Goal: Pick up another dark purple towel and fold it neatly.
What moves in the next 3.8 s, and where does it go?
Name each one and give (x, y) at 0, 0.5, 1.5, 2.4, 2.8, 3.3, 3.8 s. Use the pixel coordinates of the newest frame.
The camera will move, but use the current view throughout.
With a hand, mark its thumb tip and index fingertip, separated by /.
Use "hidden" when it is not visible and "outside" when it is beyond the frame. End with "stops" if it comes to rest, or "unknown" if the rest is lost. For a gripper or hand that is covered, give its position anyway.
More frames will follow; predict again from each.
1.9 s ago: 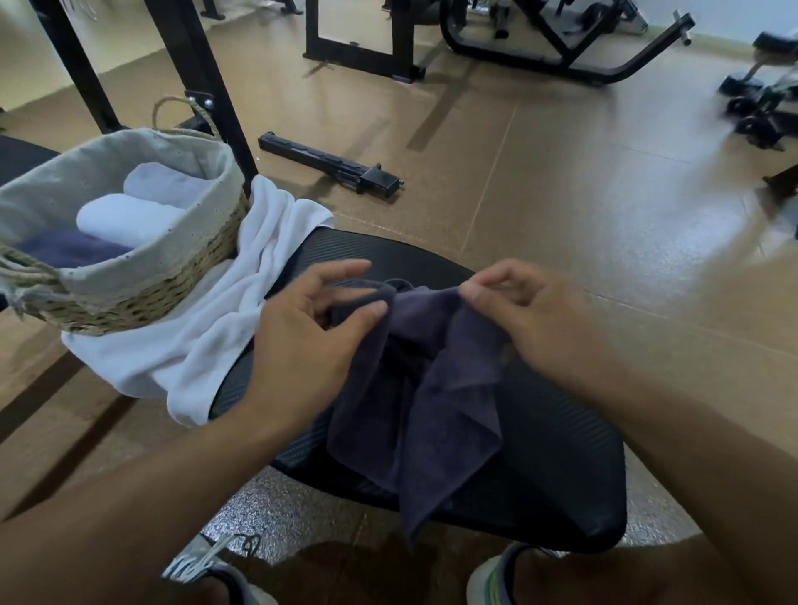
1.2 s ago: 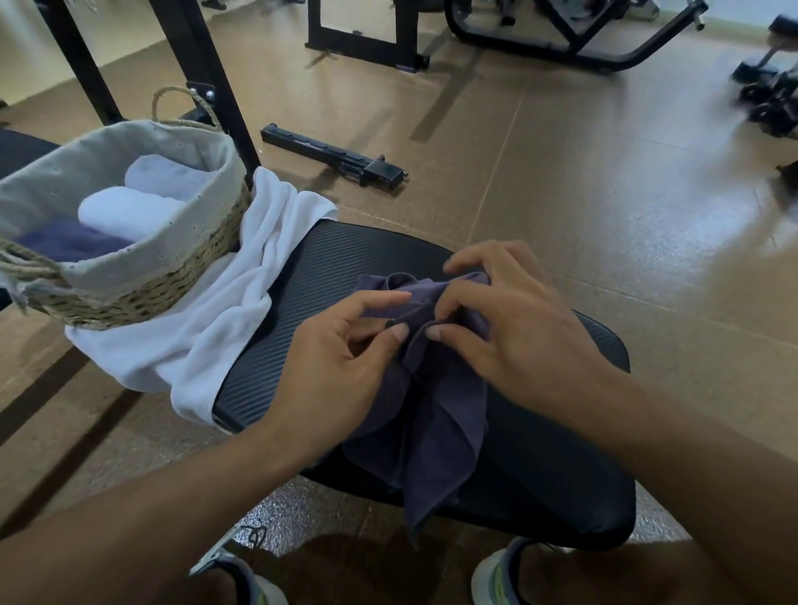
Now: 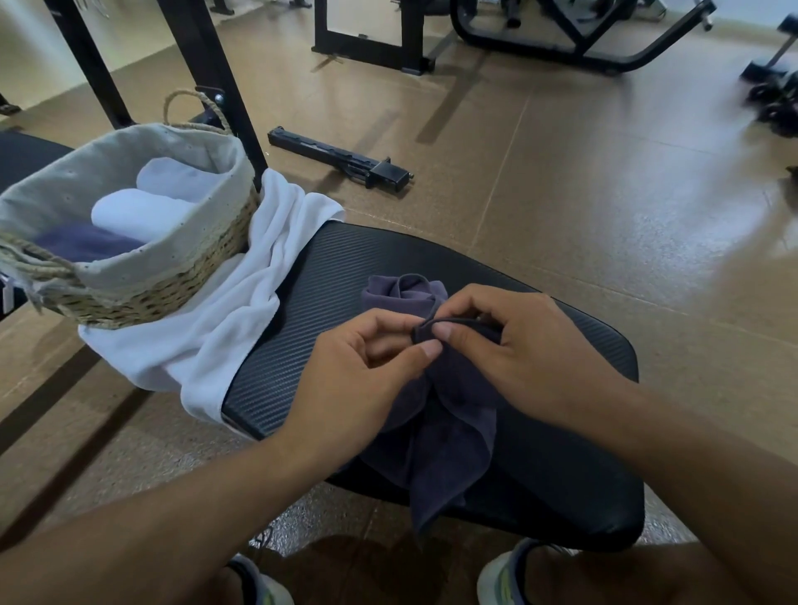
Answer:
dark purple towel: (436, 412) (437, 410) (440, 391) (413, 388) (413, 386) (403, 391) (402, 389)
left hand: (436, 347)/(431, 330) (440, 350)/(433, 336) (433, 466)/(424, 460) (328, 278)/(327, 286) (316, 271)/(315, 279) (300, 271)/(305, 280) (299, 270)/(302, 279)
right hand: (439, 324)/(435, 328) (437, 333)/(432, 333) (434, 302)/(422, 267) (547, 273)/(541, 276) (580, 281)/(546, 288) (534, 326)/(543, 329) (513, 341)/(500, 312)

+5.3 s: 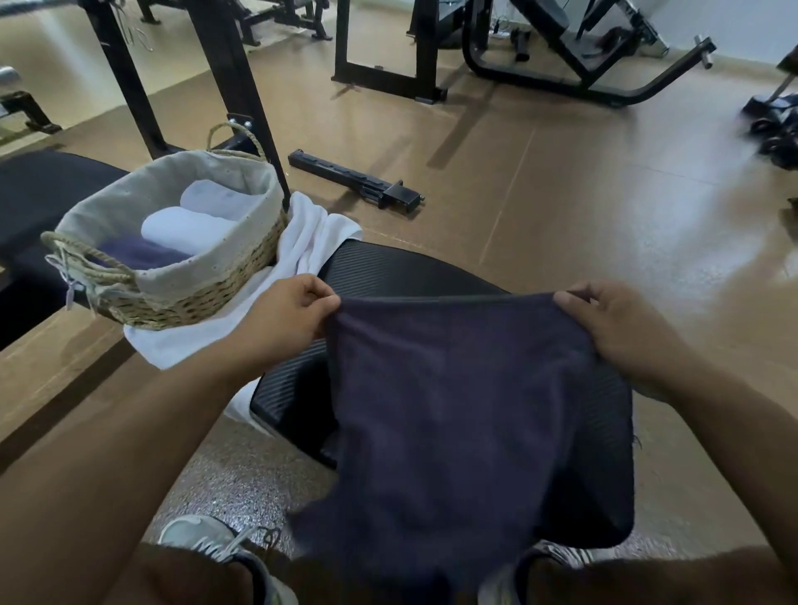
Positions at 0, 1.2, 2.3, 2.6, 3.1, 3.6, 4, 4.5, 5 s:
dark purple towel: (449, 424) (456, 405) (447, 409) (450, 444) (440, 450) (435, 456) (434, 442) (433, 441) (435, 430)
left hand: (339, 299)/(338, 309) (363, 310)/(366, 321) (358, 284)/(354, 294) (434, 336)/(427, 338) (444, 352)/(442, 346) (440, 356)/(436, 353) (404, 313)/(412, 323) (380, 347)/(401, 348) (417, 340)/(400, 364)
right hand: (553, 290)/(546, 309) (583, 273)/(564, 302) (544, 287)/(550, 306) (457, 326)/(478, 333) (442, 340)/(456, 344) (431, 365)/(444, 350) (440, 349)/(455, 348) (442, 360)/(460, 351) (486, 302)/(486, 295)

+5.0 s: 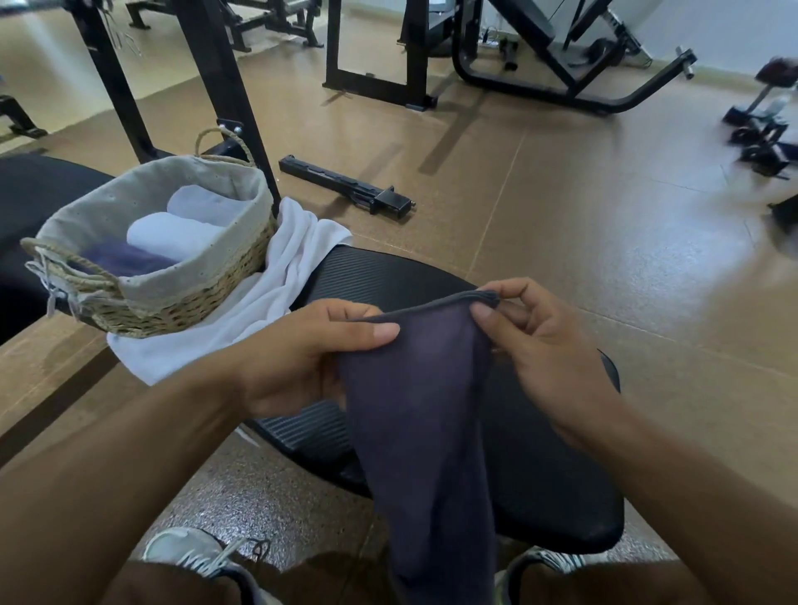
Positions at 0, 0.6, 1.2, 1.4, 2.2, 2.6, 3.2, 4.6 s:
dark purple towel: (424, 437) (414, 419) (411, 422) (425, 428) (415, 353) (413, 339) (414, 346) (417, 346)
left hand: (406, 346)/(389, 371) (387, 310)/(337, 314) (386, 300)/(384, 309) (389, 371)/(384, 357) (435, 393)/(407, 329) (445, 475)/(442, 358) (450, 456)/(448, 370) (401, 333)/(407, 354)
right hand: (474, 307)/(475, 300) (469, 307)/(470, 304) (447, 336)/(448, 326) (454, 327)/(459, 312) (435, 326)/(429, 296) (470, 353)/(466, 343) (447, 386)/(468, 414) (426, 390)/(435, 395)

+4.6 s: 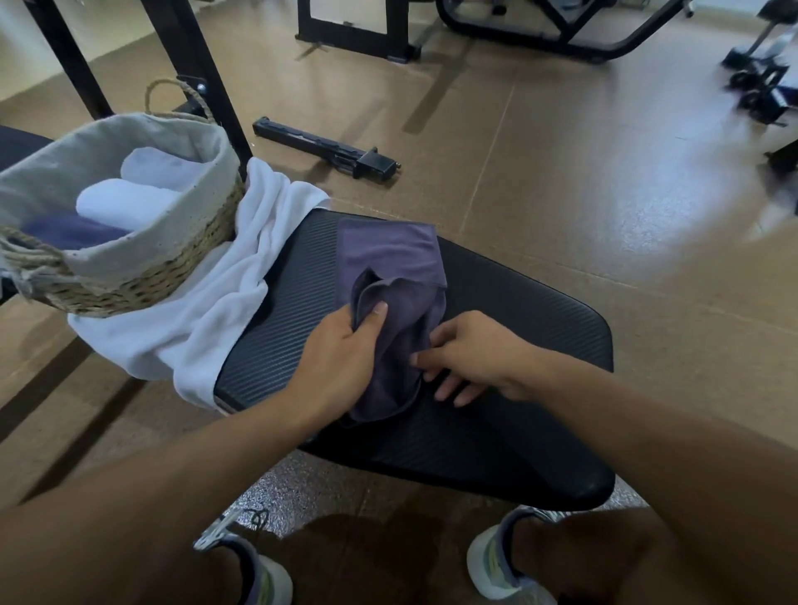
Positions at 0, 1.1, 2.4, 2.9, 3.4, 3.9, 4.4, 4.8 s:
dark purple towel: (399, 312) (373, 299) (399, 316) (398, 316) (393, 317) (390, 308) (416, 413) (396, 385)
left hand: (380, 299)/(388, 321) (370, 307)/(369, 311) (419, 433)/(441, 362) (430, 395)/(445, 361) (414, 452)/(435, 361) (410, 427)/(406, 395) (408, 398)/(399, 410) (358, 338)/(348, 337)
right hand: (411, 358)/(420, 362) (377, 324)/(392, 317) (496, 440)/(501, 424) (426, 412)/(431, 375) (440, 436)/(443, 400) (442, 381)/(447, 374) (470, 408)/(450, 404) (419, 321)/(422, 323)

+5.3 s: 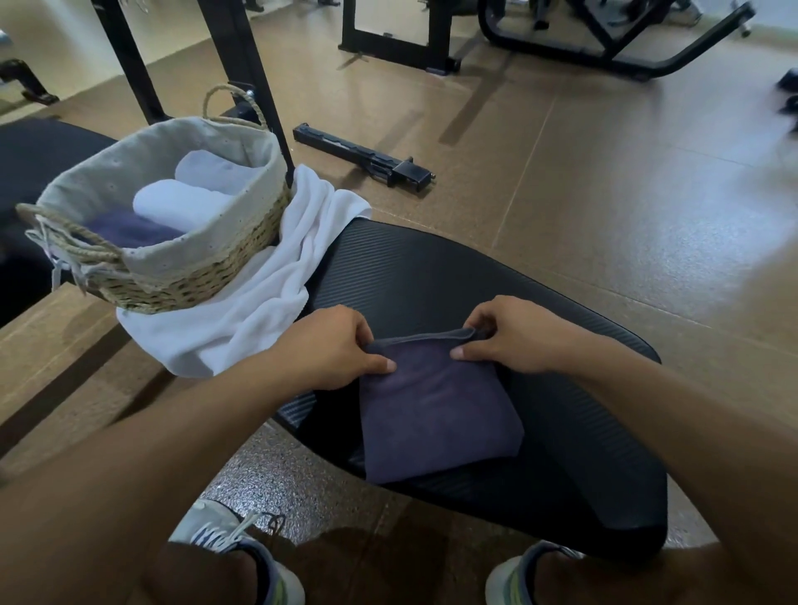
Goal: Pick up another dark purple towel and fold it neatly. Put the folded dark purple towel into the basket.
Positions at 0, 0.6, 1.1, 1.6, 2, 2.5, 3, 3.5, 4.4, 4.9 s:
dark purple towel: (436, 405) (453, 294) (443, 387) (437, 380) (434, 379) (434, 384) (428, 388) (375, 316) (128, 210) (88, 196)
white towel: (258, 296) (258, 296) (258, 296) (258, 296) (258, 296) (258, 296) (258, 296) (258, 296) (258, 296) (266, 312)
left hand: (398, 368)/(369, 347) (420, 340)/(385, 304) (412, 380)/(392, 378) (400, 357)/(369, 356) (392, 350)/(373, 343) (399, 357)/(398, 349) (400, 355)/(402, 348) (349, 283)/(349, 265) (119, 227)/(36, 169) (190, 230)/(167, 204)
right hand: (449, 355)/(464, 339) (502, 328)/(481, 283) (482, 377)/(486, 373) (467, 358)/(462, 339) (462, 352)/(469, 352) (461, 357)/(451, 339) (437, 366)/(425, 350) (396, 291)/(383, 290) (161, 204)/(191, 214) (253, 247)/(272, 253)

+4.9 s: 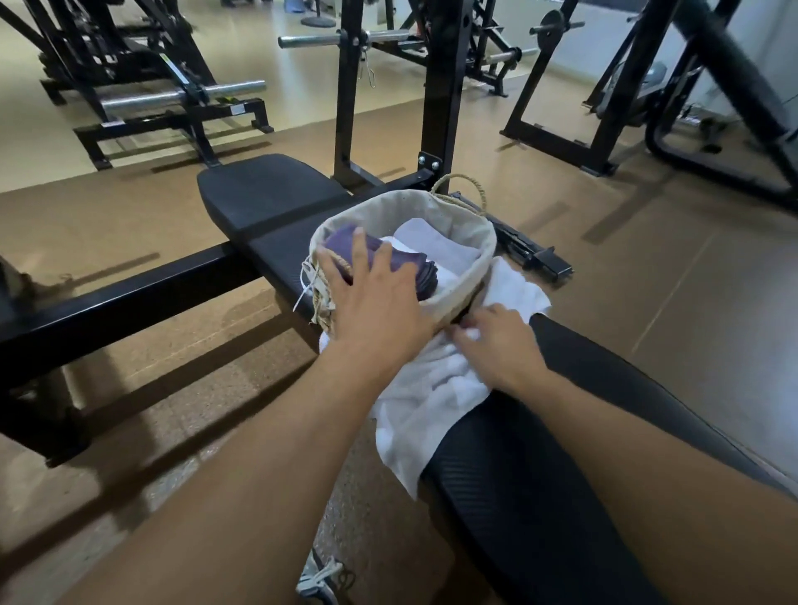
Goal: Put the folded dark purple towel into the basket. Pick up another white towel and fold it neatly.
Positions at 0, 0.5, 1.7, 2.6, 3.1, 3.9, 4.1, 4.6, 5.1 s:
dark purple towel: (380, 258) (424, 277) stops
white towel: (443, 380) (504, 465) (612, 571) (666, 604) (677, 604) (634, 577) (627, 575) (660, 595) outside
left hand: (434, 302)/(414, 271) (443, 321)/(443, 281) (579, 439)/(552, 435) (709, 468)/(653, 470) (718, 482)/(676, 456) (667, 438)/(669, 450) (655, 436)/(651, 466) (672, 458)/(674, 455) (669, 479)/(696, 484)
right hand: (456, 320)/(464, 328) (564, 472)/(573, 488) (758, 520)/(744, 513) (707, 492)/(691, 473) (714, 539)/(743, 484) (691, 597)/(710, 582) (701, 590)/(657, 551) (717, 512)/(711, 513) (717, 509)/(707, 497)

